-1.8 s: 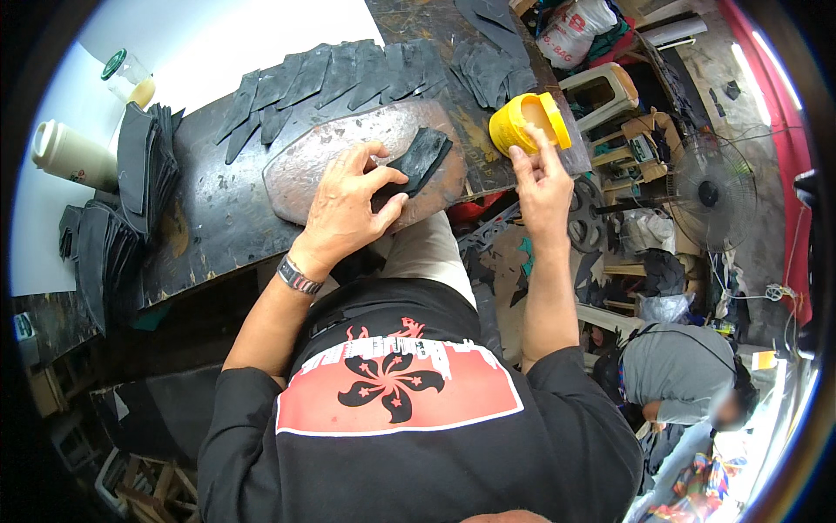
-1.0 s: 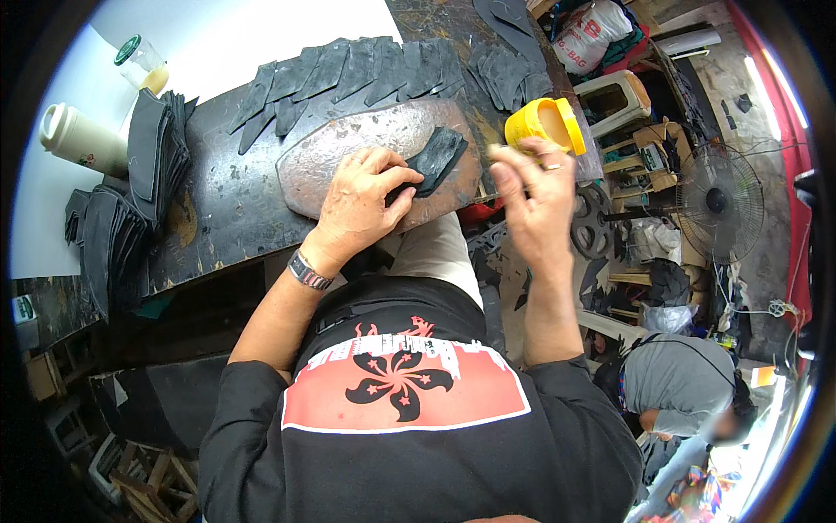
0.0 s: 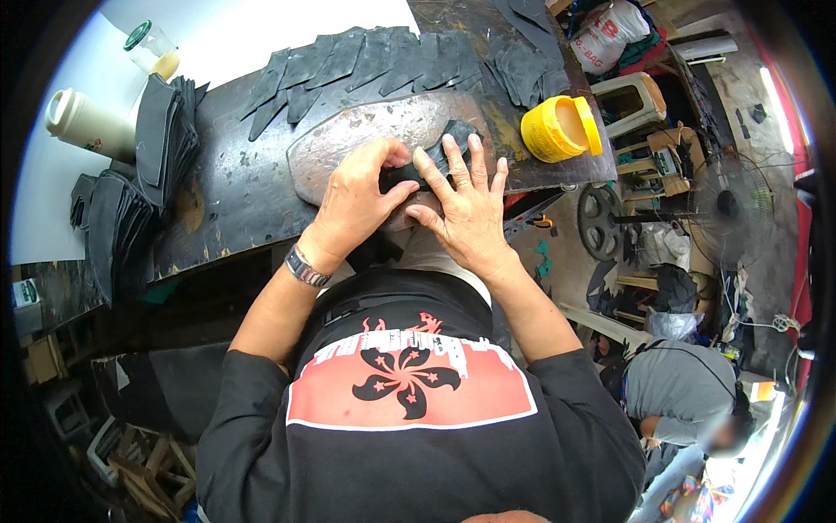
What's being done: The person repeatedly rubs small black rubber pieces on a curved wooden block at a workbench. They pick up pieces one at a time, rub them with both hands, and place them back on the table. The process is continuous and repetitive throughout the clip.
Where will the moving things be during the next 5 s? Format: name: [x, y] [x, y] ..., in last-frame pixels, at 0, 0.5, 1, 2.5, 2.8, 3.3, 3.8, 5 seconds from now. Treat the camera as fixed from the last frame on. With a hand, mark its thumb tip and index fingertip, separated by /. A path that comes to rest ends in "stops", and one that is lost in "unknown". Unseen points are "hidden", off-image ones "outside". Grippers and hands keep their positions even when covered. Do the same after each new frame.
black angled rubber piece: [440, 156] [440, 156] [440, 156] [449, 144] [455, 141] [415, 131] [415, 52] [403, 58]
left hand: [411, 184]/[407, 160] [417, 131]/[439, 137] [418, 137]/[438, 140] [438, 145]/[454, 113] [442, 148]/[465, 120] [411, 115]/[425, 77] [409, 34]/[419, 11] [411, 196]/[425, 168]
right hand: [408, 211]/[419, 156] [404, 214]/[406, 165] [420, 227]/[415, 179] [485, 158]/[507, 114] [515, 155]/[529, 113] [504, 154]/[509, 111] [487, 163]/[492, 117] [476, 164]/[494, 106]

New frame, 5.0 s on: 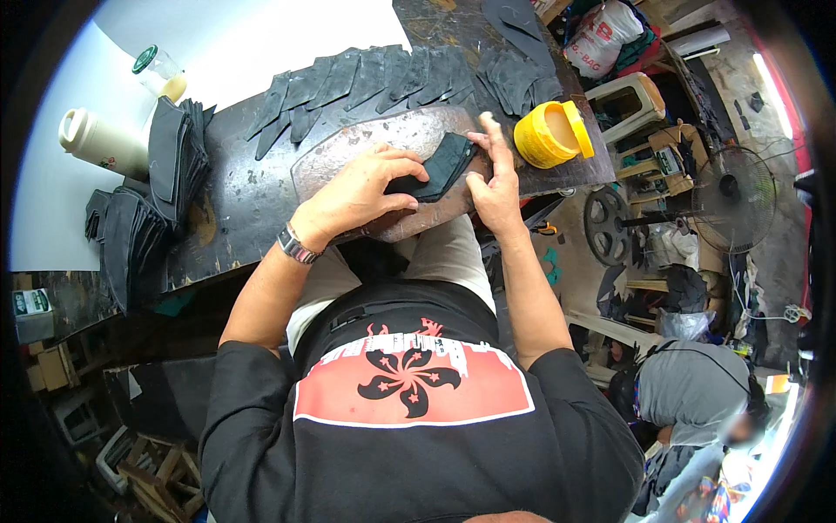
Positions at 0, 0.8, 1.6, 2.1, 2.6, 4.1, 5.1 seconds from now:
left hand: [410, 207]/[422, 180] [413, 199]/[421, 175] [414, 200]/[414, 183] [415, 199]/[414, 182] [412, 199]/[414, 180] [397, 195]/[390, 177] [391, 161]/[414, 166]
right hand: [472, 174]/[486, 116] [542, 144]/[562, 136] [460, 166]/[462, 141] [452, 175]/[468, 135] [429, 211]/[428, 168] [404, 222]/[407, 173] [434, 227]/[431, 191]

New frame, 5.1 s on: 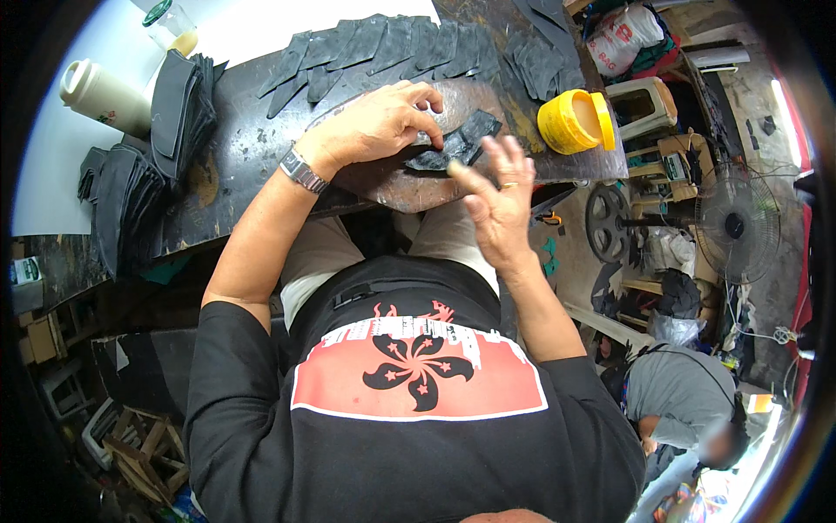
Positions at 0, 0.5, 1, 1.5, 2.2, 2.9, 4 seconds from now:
black angled rubber piece: [460, 145] [460, 145] [460, 145] [460, 145] [461, 129] [418, 39] [424, 41]
left hand: [411, 132]/[434, 139] [413, 138]/[428, 140] [439, 149]/[431, 138] [455, 141]/[450, 114] [448, 124]/[450, 111] [403, 43]/[407, 23] [405, 33]/outside
right hand: [452, 202]/[451, 165] [435, 232]/[430, 190] [476, 192]/[465, 172] [469, 150]/[482, 114] [505, 153]/[518, 106] [477, 171]/[498, 129] [480, 162]/[499, 122]

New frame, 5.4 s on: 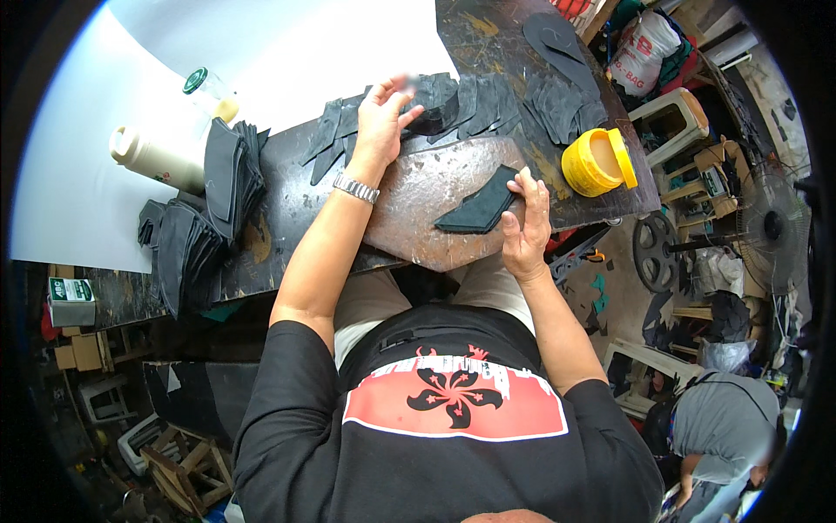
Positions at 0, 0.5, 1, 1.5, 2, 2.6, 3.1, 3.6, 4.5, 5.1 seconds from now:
left hand: [412, 90]/[406, 74] [468, 238]/[475, 218] [467, 225]/[481, 202] [470, 225]/[477, 202] [466, 226]/[470, 215] [467, 224]/[470, 213] [465, 225]/[467, 214] [456, 227]/[457, 217] [462, 175]/[482, 179] [463, 178]/[480, 178]
right hand: [504, 212]/[523, 172] [520, 208]/[540, 158] [522, 196]/[533, 147] [583, 176]/[604, 160] [572, 215]/[587, 202] [493, 206]/[515, 163] [497, 204]/[512, 160] [479, 238]/[480, 190] unknown

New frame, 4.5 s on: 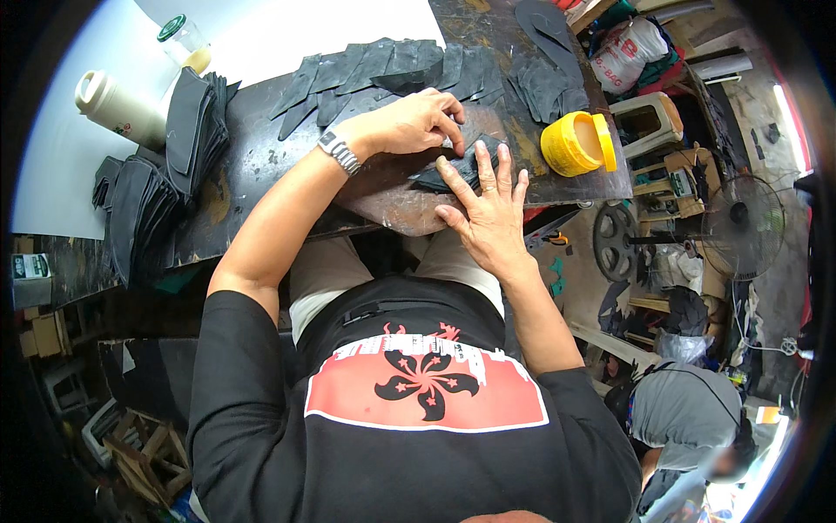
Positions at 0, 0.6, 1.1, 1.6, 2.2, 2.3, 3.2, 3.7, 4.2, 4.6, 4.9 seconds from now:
black angled rubber piece: [462, 167] [462, 167] [462, 167] [462, 167] [479, 162] [477, 164] [478, 156] [484, 156] [370, 60] stops
left hand: [439, 142]/[459, 148] [439, 145]/[456, 147] [446, 155]/[453, 149] [461, 161]/[458, 140] [466, 163]/[470, 146] [467, 160]/[471, 143] [465, 159]/[469, 133] [467, 161]/[471, 151] [365, 66]/[358, 37] [371, 53]/[363, 45] [362, 54]/[360, 41]

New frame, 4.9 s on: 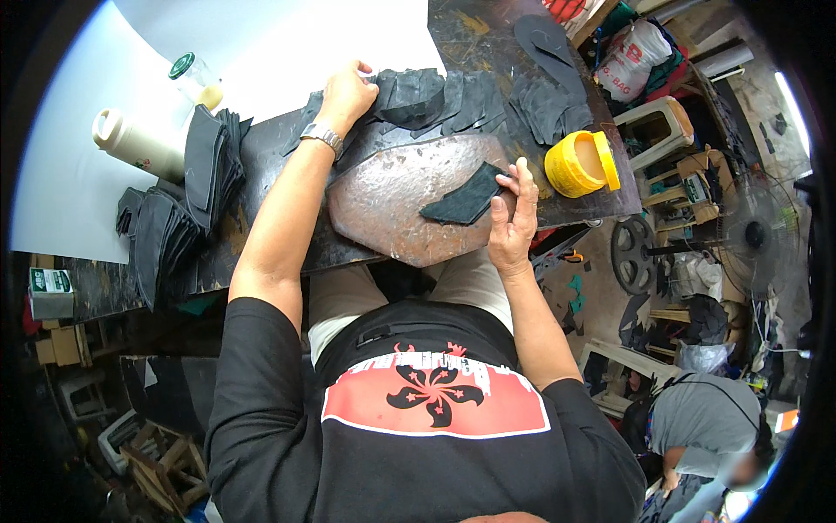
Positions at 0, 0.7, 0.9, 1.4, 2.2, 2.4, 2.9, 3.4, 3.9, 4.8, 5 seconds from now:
black angled rubber piece: [415, 101] [415, 101] [415, 101] [420, 101] [418, 103] [418, 103] [415, 106] [418, 106] [425, 84] [429, 93] [434, 94]
left hand: [368, 86]/[365, 72] [368, 78]/[360, 64] [381, 73]/[373, 55] [417, 120]/[407, 107] [405, 111]/[404, 96] [395, 116]/[404, 100] [398, 119]/[406, 100] [406, 121]/[412, 103] [405, 70]/[415, 55] [408, 102]/[413, 71] [408, 105]/[417, 80]
right hand: [492, 196]/[519, 161] [491, 195]/[518, 160] [495, 195]/[520, 161] [489, 194]/[518, 160] [509, 191]/[536, 156] [501, 194]/[509, 142] [511, 191]/[520, 145] [445, 79]/[466, 36] [456, 75]/[480, 47] [450, 78]/[470, 59] [458, 75]/[478, 60]

